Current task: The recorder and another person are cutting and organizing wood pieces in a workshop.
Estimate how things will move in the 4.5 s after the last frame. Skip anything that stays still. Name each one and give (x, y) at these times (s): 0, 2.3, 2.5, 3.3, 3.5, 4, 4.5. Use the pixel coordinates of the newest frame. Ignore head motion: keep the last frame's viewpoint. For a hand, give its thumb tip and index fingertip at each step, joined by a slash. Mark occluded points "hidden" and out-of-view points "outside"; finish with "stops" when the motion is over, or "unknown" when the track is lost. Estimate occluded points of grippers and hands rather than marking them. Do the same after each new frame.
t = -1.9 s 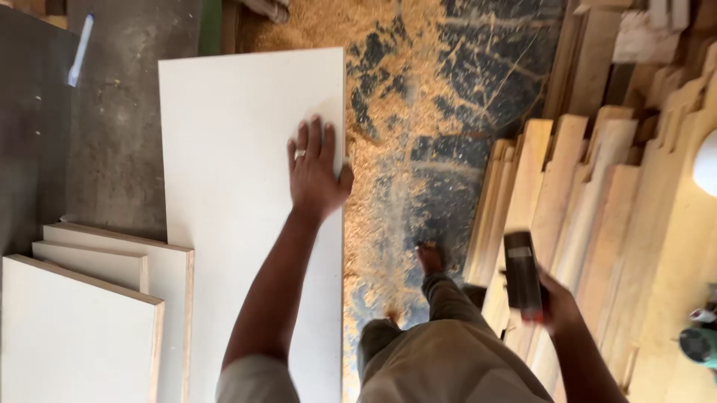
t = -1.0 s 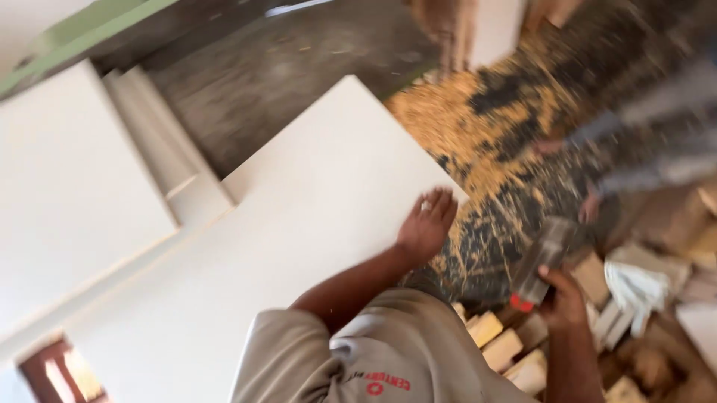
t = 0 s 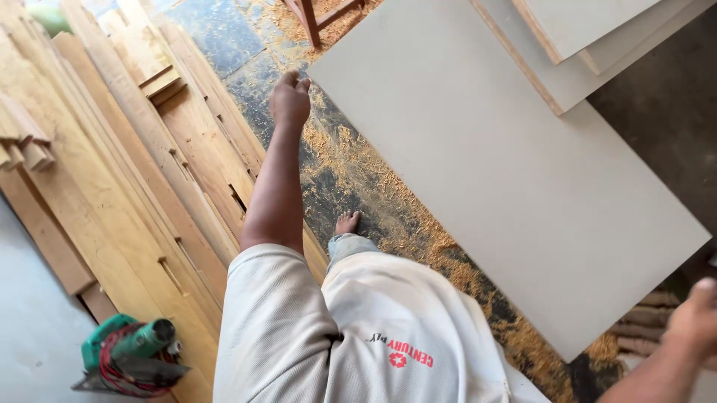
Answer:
metal hand plane with red handle: hidden hidden (354, 357) (332, 137) (298, 95) (296, 89) (302, 100)
left hand: (314, 85)/(300, 74) (353, 78)/(357, 83) (345, 92)/(351, 94) (393, 146)/(430, 155) (394, 148)/(431, 157) (394, 148)/(429, 158) (398, 152)/(434, 162)

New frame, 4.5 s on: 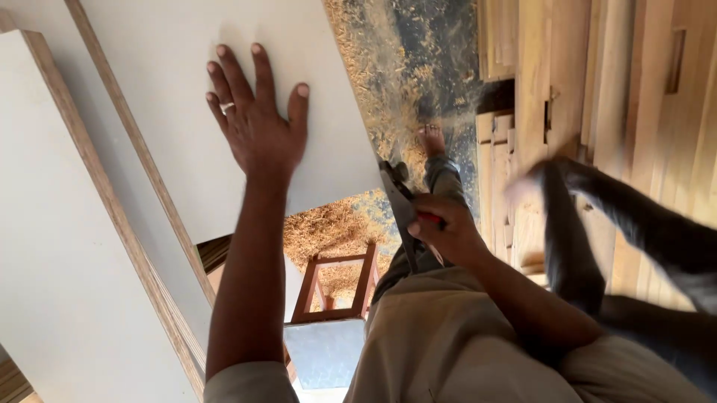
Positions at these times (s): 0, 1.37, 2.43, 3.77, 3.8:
metal hand plane with red handle: (401, 210) outside outside stops
white laminated plywood panel: (230, 95) (230, 95) outside outside outside
left hand: (301, 83)/(253, 45) (275, 93)/(236, 84) (395, 172)/(389, 179) (335, 182)/(351, 187) (323, 185)/(339, 193)
right hand: (407, 206)/(407, 197) outside outside outside outside

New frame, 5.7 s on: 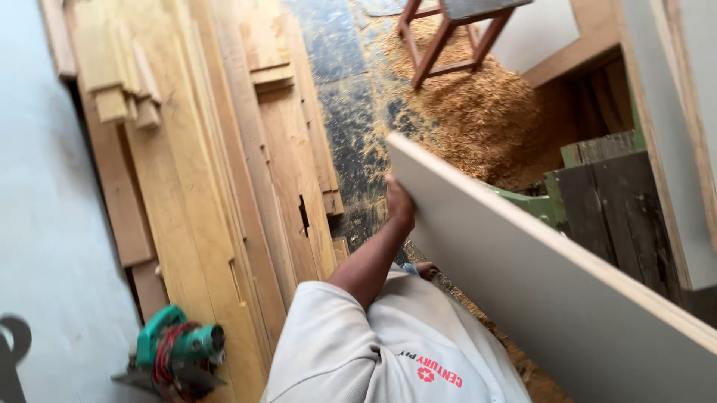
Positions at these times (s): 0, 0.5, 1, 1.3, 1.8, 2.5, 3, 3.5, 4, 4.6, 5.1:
white laminated plywood panel: (560, 285) (569, 375) outside outside outside (493, 294) (487, 159) (506, 112) (519, 142) (516, 156) (528, 148)
left hand: (386, 176)/(403, 183) (458, 216)/(464, 214) outside/(593, 392) outside outside (503, 281)/(509, 265) (507, 113)/(519, 104) (537, 61)/(551, 54) (477, 8)/(478, 9) (478, 13)/(476, 14) outside

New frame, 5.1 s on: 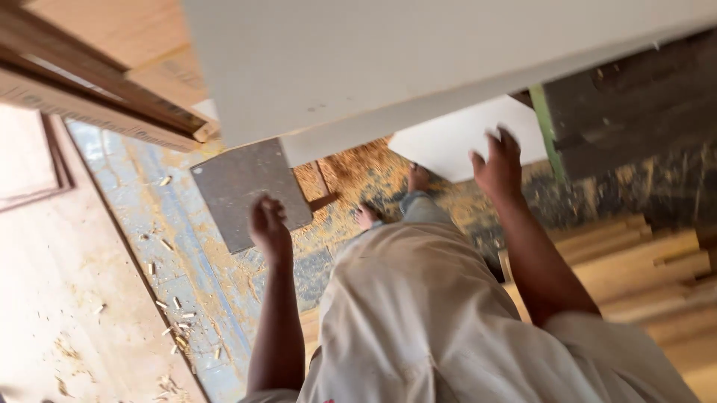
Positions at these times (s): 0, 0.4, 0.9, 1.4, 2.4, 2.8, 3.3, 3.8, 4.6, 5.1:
white laminated plywood panel: (403, 50) (436, 0) (425, 64) (480, 129) (443, 313) (432, 265) (443, 217) (454, 185) (430, 182) (430, 182)
white laminated plywood panel: (392, 121) (392, 121) (392, 121) (392, 121) (392, 121) (392, 121) (392, 121) (392, 121) (392, 121) (481, 97)
left hand: (273, 203)/(273, 197) (239, 114)/(240, 112) (262, 187)/(274, 188) (263, 220)/(261, 215) (289, 328)/(281, 251) (351, 232)/(358, 225) (374, 207)/(381, 196) (382, 165)/(395, 152) (261, 161)/(284, 158) (306, 171)/(276, 143)
right hand: (474, 150)/(492, 130) (527, 87)/(519, 82) (537, 109)/(523, 113) (572, 225)/(553, 197) unknown

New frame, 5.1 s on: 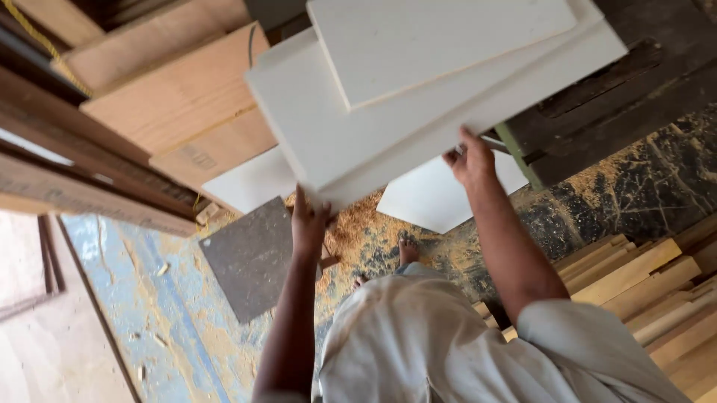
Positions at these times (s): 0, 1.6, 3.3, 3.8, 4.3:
white laminated plywood panel: (459, 129) (482, 178) (604, 248) (507, 243) (458, 230)
left hand: (325, 203)/(295, 185) (364, 140)/(322, 111) (487, 136)/(485, 132) (437, 220)/(427, 206) (397, 211)/(394, 202)
right hand: (463, 128)/(461, 129) (495, 236)/(492, 235) unknown

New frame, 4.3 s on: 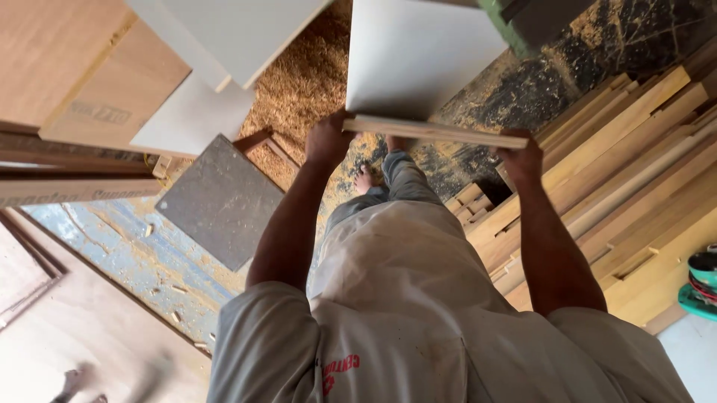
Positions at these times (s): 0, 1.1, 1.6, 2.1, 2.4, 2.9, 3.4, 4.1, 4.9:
white laminated plywood panel: (435, 132) (407, 72) stops
left hand: (358, 129)/(353, 118) (451, 299)/(459, 289) outside (536, 304)/(544, 293) (370, 227)/(357, 220) (373, 235)/(365, 236) (362, 255)/(354, 258) (288, 270)/(288, 271) (306, 242)/(306, 245)
right hand: (487, 146)/(499, 139) (477, 193)/(485, 193) (481, 212)/(490, 207) (489, 197)/(496, 193) (489, 192)/(494, 190) (506, 128)/(513, 114) (457, 142)/(462, 132) outside outside

